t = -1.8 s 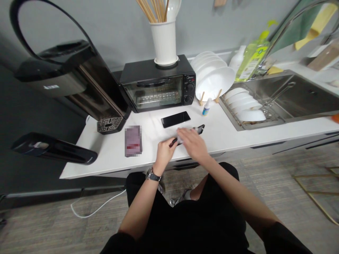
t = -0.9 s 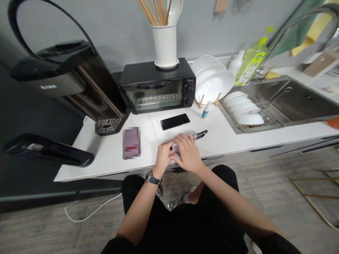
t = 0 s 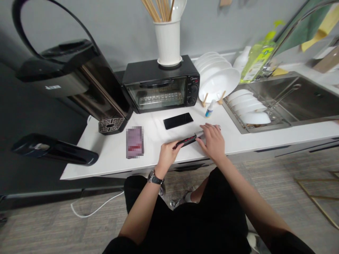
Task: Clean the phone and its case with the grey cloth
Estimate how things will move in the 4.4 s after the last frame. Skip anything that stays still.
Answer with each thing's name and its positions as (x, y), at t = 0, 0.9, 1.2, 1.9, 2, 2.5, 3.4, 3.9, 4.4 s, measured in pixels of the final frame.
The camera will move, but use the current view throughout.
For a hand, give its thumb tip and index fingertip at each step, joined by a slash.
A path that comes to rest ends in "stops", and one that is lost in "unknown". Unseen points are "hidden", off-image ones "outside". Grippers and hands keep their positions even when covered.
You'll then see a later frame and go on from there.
grey cloth: (203, 135) (195, 138) (182, 144) (209, 130) (183, 146) (208, 132) (200, 135) (178, 146) (196, 134)
right hand: (186, 143)/(189, 129) (182, 148)/(185, 132) (179, 152)/(181, 135) (183, 144)/(187, 130) (178, 153)/(179, 135) (184, 145)/(187, 130) (186, 144)/(188, 130) (188, 148)/(180, 134) (190, 149)/(182, 133)

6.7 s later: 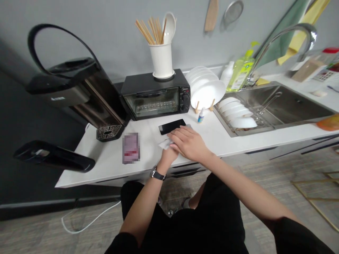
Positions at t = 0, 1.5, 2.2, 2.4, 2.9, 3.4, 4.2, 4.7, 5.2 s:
grey cloth: (168, 143) (191, 144) (188, 141) (180, 144) (188, 141) (196, 143) (184, 148) (182, 147) (181, 142)
right hand: (172, 140)/(171, 132) (190, 147)/(189, 139) (180, 151)/(184, 137) (167, 157)/(169, 143) (173, 150)/(181, 135) (187, 156)/(188, 141) (177, 168)/(178, 149) (176, 166)/(176, 147) (174, 157)/(173, 143)

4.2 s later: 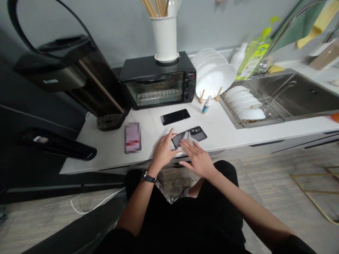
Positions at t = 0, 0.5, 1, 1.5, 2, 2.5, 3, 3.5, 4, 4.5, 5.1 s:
grey cloth: (186, 140) (185, 138) (184, 134) (188, 133) (185, 138) (187, 138) (187, 139) (182, 141) (188, 140) (197, 136) (184, 137)
right hand: (179, 160)/(180, 141) (179, 157)/(179, 139) (176, 148)/(176, 135) (180, 146)/(179, 132) (183, 154)/(184, 138) (185, 157)/(185, 138) (183, 157)/(185, 137) (182, 157)/(184, 138) (184, 154)/(186, 135) (187, 150)/(191, 132) (178, 151)/(183, 133)

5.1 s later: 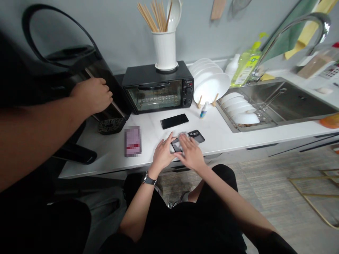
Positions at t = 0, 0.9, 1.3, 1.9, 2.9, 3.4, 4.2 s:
dark grey phone with oval camera bump: (188, 140) (190, 141) (185, 136) (177, 126) stops
black-screen phone with silver-grey back and white label: (174, 121) (174, 121) (174, 121) (175, 121) (178, 142) stops
grey cloth: (183, 140) (184, 143) (206, 134) (189, 137) (191, 127) (189, 129) (187, 132)
left hand: (179, 152)/(174, 131) (179, 152)/(173, 131) (172, 140)/(173, 137) (171, 127)/(169, 119) (178, 146)/(177, 149) (176, 143)/(173, 137) (178, 150)/(172, 133)
right hand: (177, 154)/(182, 136) (177, 157)/(179, 140) (207, 139)/(204, 131) (194, 143)/(187, 136) (187, 135)/(180, 128) (181, 140)/(177, 128) (181, 146)/(178, 133)

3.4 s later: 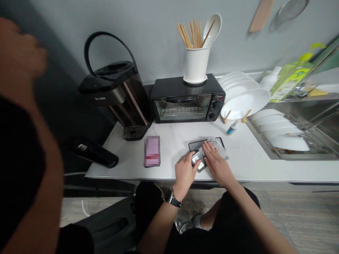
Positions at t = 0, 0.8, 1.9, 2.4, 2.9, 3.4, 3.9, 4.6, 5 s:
dark grey phone with oval camera bump: (202, 145) (202, 145) (202, 145) (202, 145) (216, 144) (225, 146) (210, 139) stops
black-screen phone with silver-grey back and white label: (203, 159) (203, 160) (210, 158) (212, 160) stops
grey cloth: (216, 147) (213, 151) (218, 160) (226, 157) (233, 156) (235, 156) (232, 158) (225, 163) (225, 163)
left hand: (199, 160)/(196, 153) (200, 169)/(195, 150) (202, 170)/(199, 155) stops
right hand: (205, 159)/(202, 144) (205, 166)/(203, 151) (212, 171)/(209, 155) (216, 169)/(214, 153) (217, 167)/(217, 152) (216, 163)/(214, 154) (212, 167)/(210, 153) (212, 175)/(208, 159) (208, 174)/(208, 157)

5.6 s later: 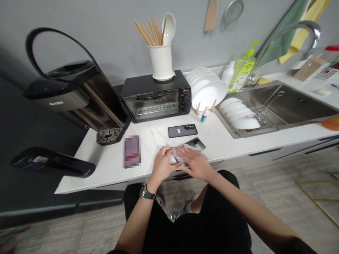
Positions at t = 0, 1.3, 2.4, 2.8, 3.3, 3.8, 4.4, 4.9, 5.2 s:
grey cloth: (183, 152) (194, 144) (184, 149) (179, 150) (190, 148) (203, 144) (181, 151) stops
left hand: (180, 162)/(177, 149) (180, 160)/(178, 146) (177, 158)/(174, 163) (176, 157)/(175, 163) (177, 157)/(176, 161) (178, 155)/(177, 160) (176, 157)/(174, 163) stops
right hand: (179, 167)/(179, 148) (182, 156)/(180, 141) (176, 160)/(175, 149) (172, 163)/(172, 148) (180, 155)/(181, 146) (184, 148)/(187, 145) (169, 159)/(172, 152) (174, 159)/(175, 149) (173, 155)/(174, 150)

